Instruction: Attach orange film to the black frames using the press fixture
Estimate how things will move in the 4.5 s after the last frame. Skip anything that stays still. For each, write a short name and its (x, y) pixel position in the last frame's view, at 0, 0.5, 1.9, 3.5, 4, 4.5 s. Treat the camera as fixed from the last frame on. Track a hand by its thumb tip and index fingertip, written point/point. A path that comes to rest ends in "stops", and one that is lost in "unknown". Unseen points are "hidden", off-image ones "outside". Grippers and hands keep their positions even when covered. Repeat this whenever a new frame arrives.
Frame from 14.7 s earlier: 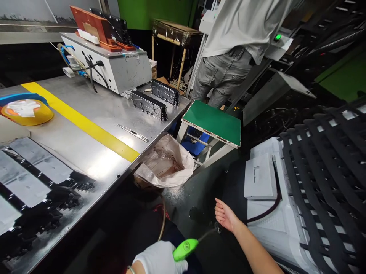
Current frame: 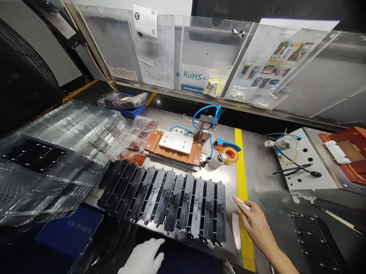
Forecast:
white wiping cloth: (242, 204) (235, 215) (175, 231) (114, 247) hidden hidden
row of black plastic frames: (166, 199) (166, 199) (166, 199) (154, 199) (160, 202) (173, 203)
left hand: (162, 254)/(164, 240) (163, 258)/(166, 244) (128, 245)/(136, 233) (102, 182)/(113, 176) (104, 175)/(117, 174) (115, 177)/(124, 174)
right hand: (243, 212)/(233, 200) (236, 225)/(228, 211) (184, 240)/(168, 231) outside/(109, 245) unknown

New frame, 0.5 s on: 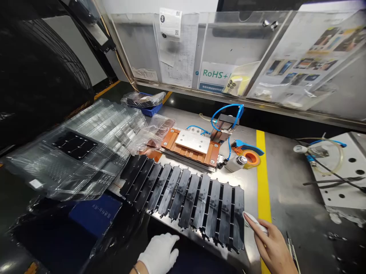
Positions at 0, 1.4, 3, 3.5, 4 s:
white wiping cloth: (254, 221) (189, 226) (133, 231) hidden hidden
row of black plastic frames: (184, 198) (184, 198) (170, 193) (175, 197) (187, 200)
left hand: (176, 250)/(179, 239) (144, 232)/(150, 223) (123, 172)/(133, 168) (125, 166)/(136, 166) (135, 169)/(142, 167)
right hand: (255, 232)/(246, 216) (198, 237)/(182, 225) (118, 253)/(128, 229) unknown

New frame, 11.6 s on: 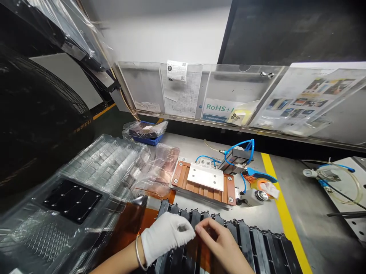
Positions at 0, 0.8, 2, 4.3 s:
orange film strip: (196, 247) (207, 191) (206, 178) hidden
left hand: (191, 233)/(191, 241) (187, 182)/(186, 186) (190, 171)/(187, 173) (203, 194)/(203, 193)
right hand: (197, 227)/(196, 234) (228, 192)/(228, 202) (229, 180)/(235, 189) unknown

